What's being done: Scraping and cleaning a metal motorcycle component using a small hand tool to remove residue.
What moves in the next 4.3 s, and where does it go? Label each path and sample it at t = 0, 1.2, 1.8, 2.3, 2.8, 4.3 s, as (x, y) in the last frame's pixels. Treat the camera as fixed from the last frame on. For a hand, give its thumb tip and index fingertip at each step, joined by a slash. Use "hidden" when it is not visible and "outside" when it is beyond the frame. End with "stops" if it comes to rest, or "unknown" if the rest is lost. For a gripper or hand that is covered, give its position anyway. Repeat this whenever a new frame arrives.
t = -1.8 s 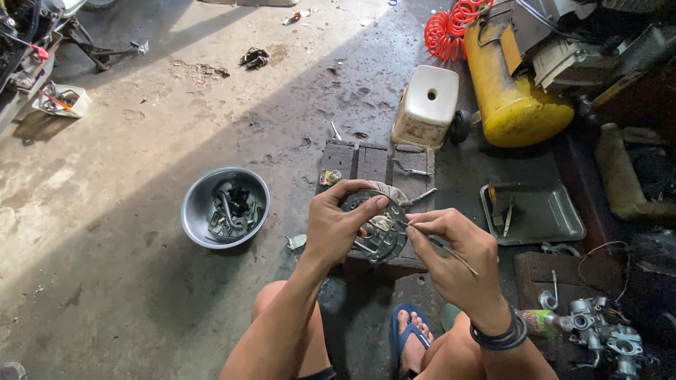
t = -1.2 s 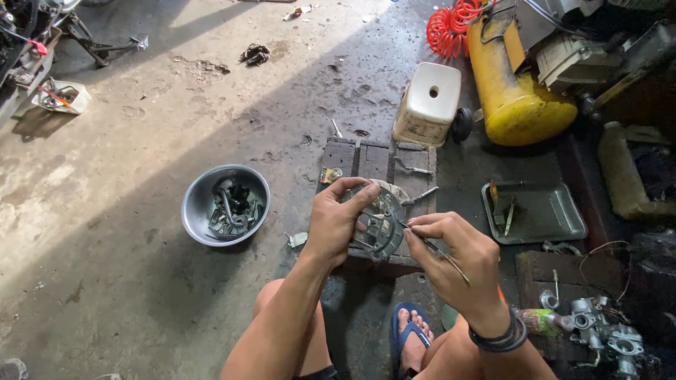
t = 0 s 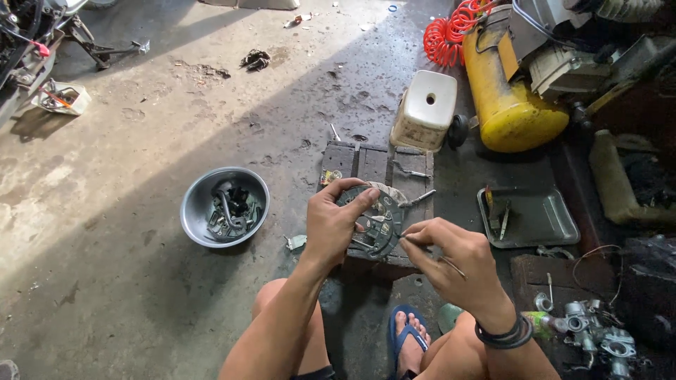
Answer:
thin metal scraper tool: (432, 253) (430, 246) (424, 232) (424, 248) (420, 249) (426, 238)
right hand: (404, 245)/(411, 248) (403, 234)/(407, 240) (407, 228)/(410, 230) (401, 238)/(406, 242) (403, 242)/(406, 244) (401, 227)/(407, 224)

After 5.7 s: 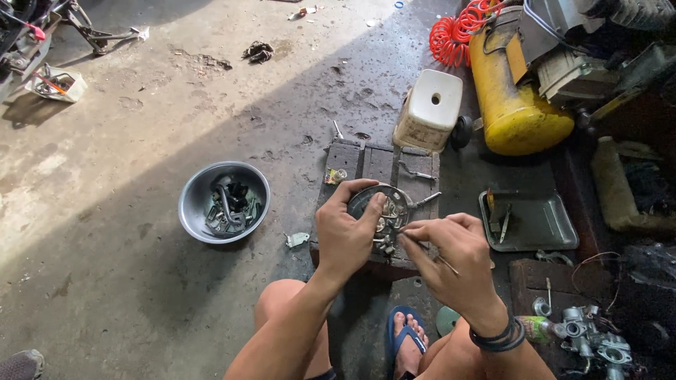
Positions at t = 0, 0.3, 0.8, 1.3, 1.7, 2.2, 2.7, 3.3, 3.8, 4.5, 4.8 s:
thin metal scraper tool: (429, 249) (428, 250) (434, 241) (428, 243) (429, 241) (428, 244) (431, 238) (424, 246) (435, 236) (430, 241) (432, 241)
left hand: (383, 195)/(377, 187) (384, 194)/(380, 185) (382, 195)/(376, 185) (378, 193)/(370, 182) (377, 194)/(369, 184) (370, 194)/(362, 184) stops
right hand: (401, 239)/(406, 241) (399, 237)/(405, 237) (405, 230)/(412, 231) (398, 227)/(405, 229) (401, 222)/(406, 225) (396, 227)/(403, 229) (402, 222)/(407, 223) (393, 228)/(398, 230) (409, 216)/(412, 219) (403, 224)/(408, 227) (404, 223)/(409, 225)

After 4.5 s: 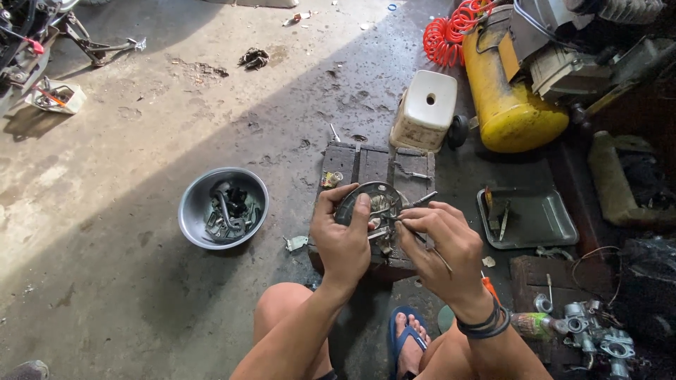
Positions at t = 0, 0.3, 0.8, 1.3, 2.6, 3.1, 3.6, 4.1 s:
thin metal scraper tool: (424, 241) (425, 240) (442, 223) (420, 237) (421, 241) (414, 249) (418, 245) (423, 236)
left hand: (364, 195)/(355, 187) (364, 197)/(355, 188) (368, 202)/(357, 196) (359, 192)/(368, 193) (361, 203)/(362, 197) stops
right hand: (397, 224)/(402, 227) (398, 223)/(403, 225) (412, 207)/(420, 210) (391, 218)/(397, 224) (391, 219)/(396, 224) (381, 224)/(388, 232) (385, 223)/(390, 230) (393, 215)/(399, 222)

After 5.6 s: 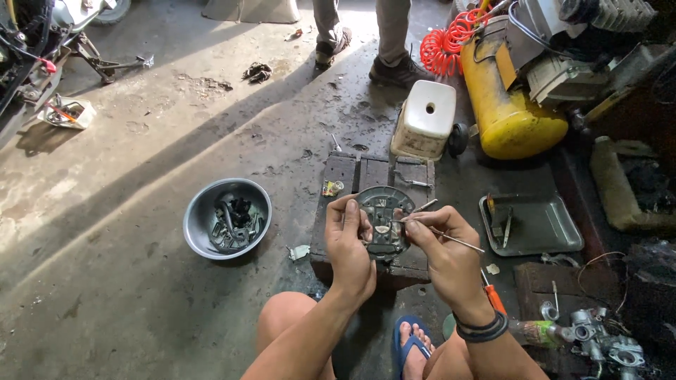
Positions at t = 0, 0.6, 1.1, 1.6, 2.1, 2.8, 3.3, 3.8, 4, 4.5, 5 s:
round gray metal plate: (383, 222) (394, 219) (409, 238) (392, 226) (388, 224) stops
thin metal scraper tool: (441, 233) (455, 216) (461, 216) (436, 254) (428, 263) (425, 261) (435, 254) (431, 252) (431, 254) (419, 266) (428, 254)
left hand: (349, 203)/(357, 201) (361, 202)/(372, 207) (386, 215)/(404, 197) (365, 207)/(386, 187) (362, 209)/(381, 189) (365, 213)/(381, 191) (363, 212)/(378, 185) (361, 211)/(375, 187) stops
right hand: (412, 223)/(416, 224) (431, 199)/(433, 203) (432, 194)/(437, 200) (405, 236)/(411, 242) (395, 249)/(400, 251) (394, 248)/(400, 252) (403, 239)/(407, 240) (400, 236)/(411, 243) (401, 239)/(409, 245) (387, 249)/(392, 250) (397, 236)/(402, 239)

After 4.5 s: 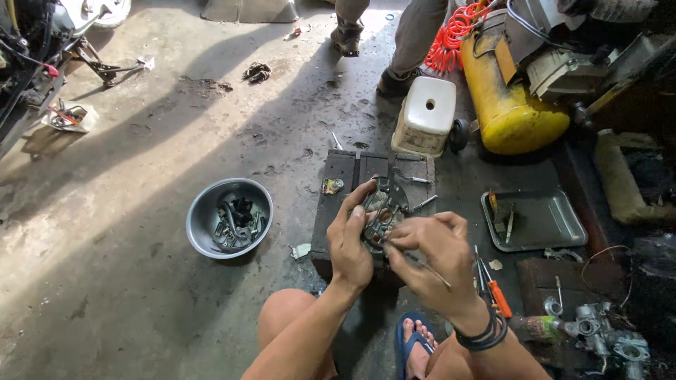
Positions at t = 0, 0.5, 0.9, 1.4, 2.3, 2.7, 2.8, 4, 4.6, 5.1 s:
round gray metal plate: (383, 214) (383, 217) (391, 222) (396, 230) (397, 239) (398, 239) (397, 239) (389, 226) (391, 228) (390, 256)
thin metal scraper tool: (418, 261) (426, 248) (470, 241) (431, 262) (431, 267) (432, 264) (431, 263) (419, 259) (424, 258) (425, 258)
left hand: (358, 208)/(372, 181) (355, 208)/(370, 184) (361, 205)/(383, 184) (374, 209)/(400, 197) (383, 216)/(409, 209) (385, 216)/(410, 211) (384, 216)/(410, 210) (370, 210)/(393, 196) (376, 212)/(399, 199) (388, 220)/(412, 220)
right hand: (385, 245)/(391, 245) (396, 232)/(401, 234) (437, 218)/(447, 221) (397, 246)/(407, 245) (395, 250)/(401, 241) (399, 245)/(400, 247) (398, 244)/(399, 247) (385, 240)/(388, 240) (391, 242)/(395, 240) (391, 245)/(395, 240)

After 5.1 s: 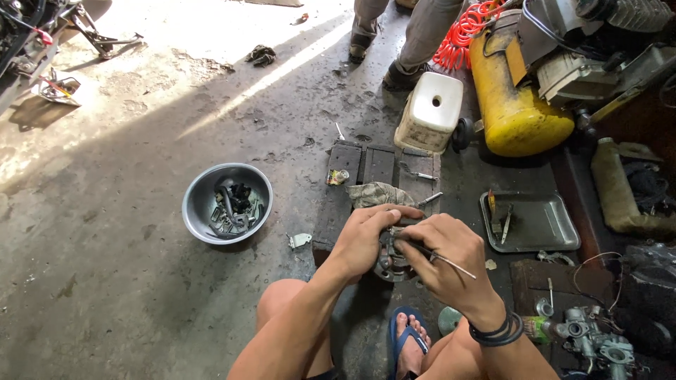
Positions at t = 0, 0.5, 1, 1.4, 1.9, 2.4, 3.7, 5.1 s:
round gray metal plate: (396, 251) (394, 256) (393, 256) (396, 258) (394, 251) (397, 240) (403, 234) (403, 233)
thin metal scraper tool: (434, 255) (434, 252) (435, 254) (441, 248) (457, 245) (441, 258) (434, 258) (431, 255)
right hand: (400, 241)/(404, 235) (397, 240)/(400, 238) (397, 243)/(399, 242) (402, 239)/(403, 237) (415, 234)/(411, 231) (409, 247)/(410, 246) (406, 246)/(413, 252) (405, 243)/(413, 250)

